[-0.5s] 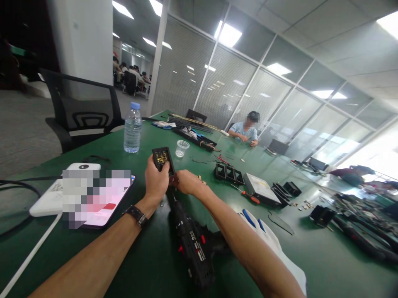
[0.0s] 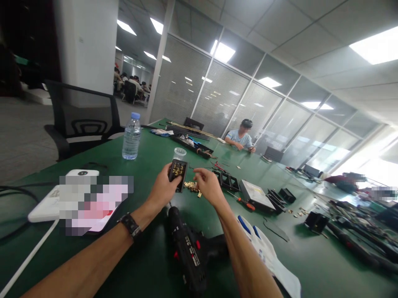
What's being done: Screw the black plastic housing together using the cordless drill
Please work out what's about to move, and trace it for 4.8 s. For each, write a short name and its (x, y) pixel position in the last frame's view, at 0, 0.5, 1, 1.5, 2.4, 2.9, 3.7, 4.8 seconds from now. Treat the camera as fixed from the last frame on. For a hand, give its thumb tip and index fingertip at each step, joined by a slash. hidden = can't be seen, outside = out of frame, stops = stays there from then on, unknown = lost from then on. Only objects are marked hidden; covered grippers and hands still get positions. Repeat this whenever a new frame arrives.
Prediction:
black plastic housing: (178, 175) (183, 182) (181, 184) (181, 181) (184, 184) (192, 179) (189, 176) (185, 176)
left hand: (182, 177)/(179, 165) (188, 186)/(187, 172) (183, 189)/(185, 172) (182, 185)/(182, 175) (183, 189)/(190, 175) (190, 182)/(188, 168) (189, 187)/(188, 162) (182, 182)/(180, 168)
right hand: (198, 177)/(193, 174) (193, 181)/(191, 171) (190, 186)/(189, 174) (191, 187)/(188, 173) (190, 187)/(188, 177) (198, 179)/(197, 178) (195, 180)/(193, 180) (194, 184)/(193, 183)

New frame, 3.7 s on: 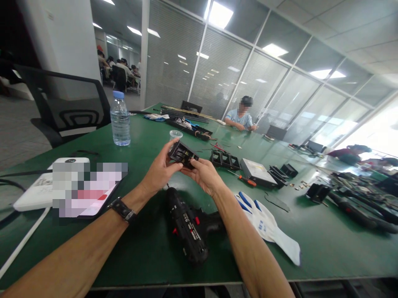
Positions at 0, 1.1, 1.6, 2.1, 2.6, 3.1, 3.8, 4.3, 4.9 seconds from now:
black plastic housing: (183, 155) (178, 155) (173, 154) (184, 155) (182, 152) (185, 152) (176, 152) (179, 150) (186, 153)
left hand: (182, 165)/(180, 140) (175, 162)/(173, 147) (172, 160)/(166, 147) (181, 162)/(179, 141) (178, 159)/(179, 144) (184, 163)/(177, 142) (174, 158)/(169, 147) (175, 158)/(171, 149) (184, 163)/(179, 143)
right hand: (190, 159)/(187, 159) (190, 164)/(189, 163) (201, 165)/(199, 161) (190, 167)/(186, 164) (189, 169)/(187, 162) (188, 166)/(190, 160) (189, 169)/(187, 165) (190, 162)/(190, 163) (186, 167)/(187, 163)

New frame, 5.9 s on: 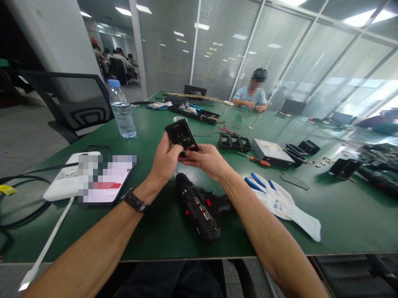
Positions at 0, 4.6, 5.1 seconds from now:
right hand: (183, 153)/(185, 152) (192, 149)/(192, 149) (192, 148)/(191, 149)

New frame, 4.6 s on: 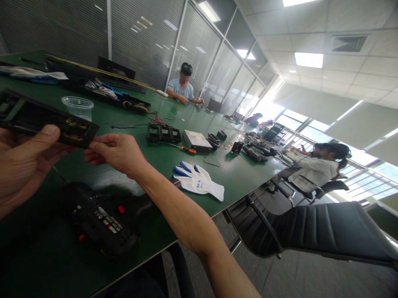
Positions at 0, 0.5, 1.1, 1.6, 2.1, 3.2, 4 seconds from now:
black plastic housing: hidden hidden (38, 120) (33, 122) (44, 123) (53, 124) (37, 122)
right hand: (89, 145)/(88, 145) (87, 144)/(86, 146) (91, 146)/(89, 144) (95, 147)/(88, 141) (84, 143)/(86, 147) (88, 148)/(85, 141) (89, 150)/(80, 139)

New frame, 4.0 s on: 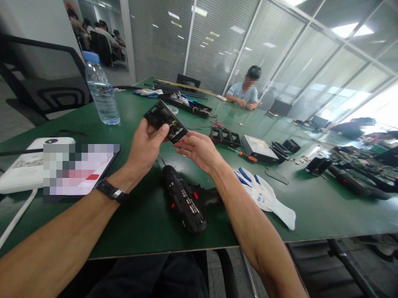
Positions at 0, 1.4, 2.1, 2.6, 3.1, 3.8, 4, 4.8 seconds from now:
black plastic housing: (165, 123) (170, 143) (145, 132) (142, 133) (144, 135) (145, 136) (147, 134) (153, 135)
black cordless drill: (184, 199) (184, 199) (184, 199) (184, 199) (185, 196) (192, 172) (182, 180) (184, 175)
left hand: (169, 129)/(164, 118) (176, 149)/(179, 139) (149, 130)/(146, 125) (147, 132)/(143, 128) (150, 134)/(145, 129) (153, 134)/(148, 128) (156, 135)/(150, 130) (161, 139)/(156, 132)
right hand: (185, 144)/(181, 135) (183, 131)/(176, 123) unknown

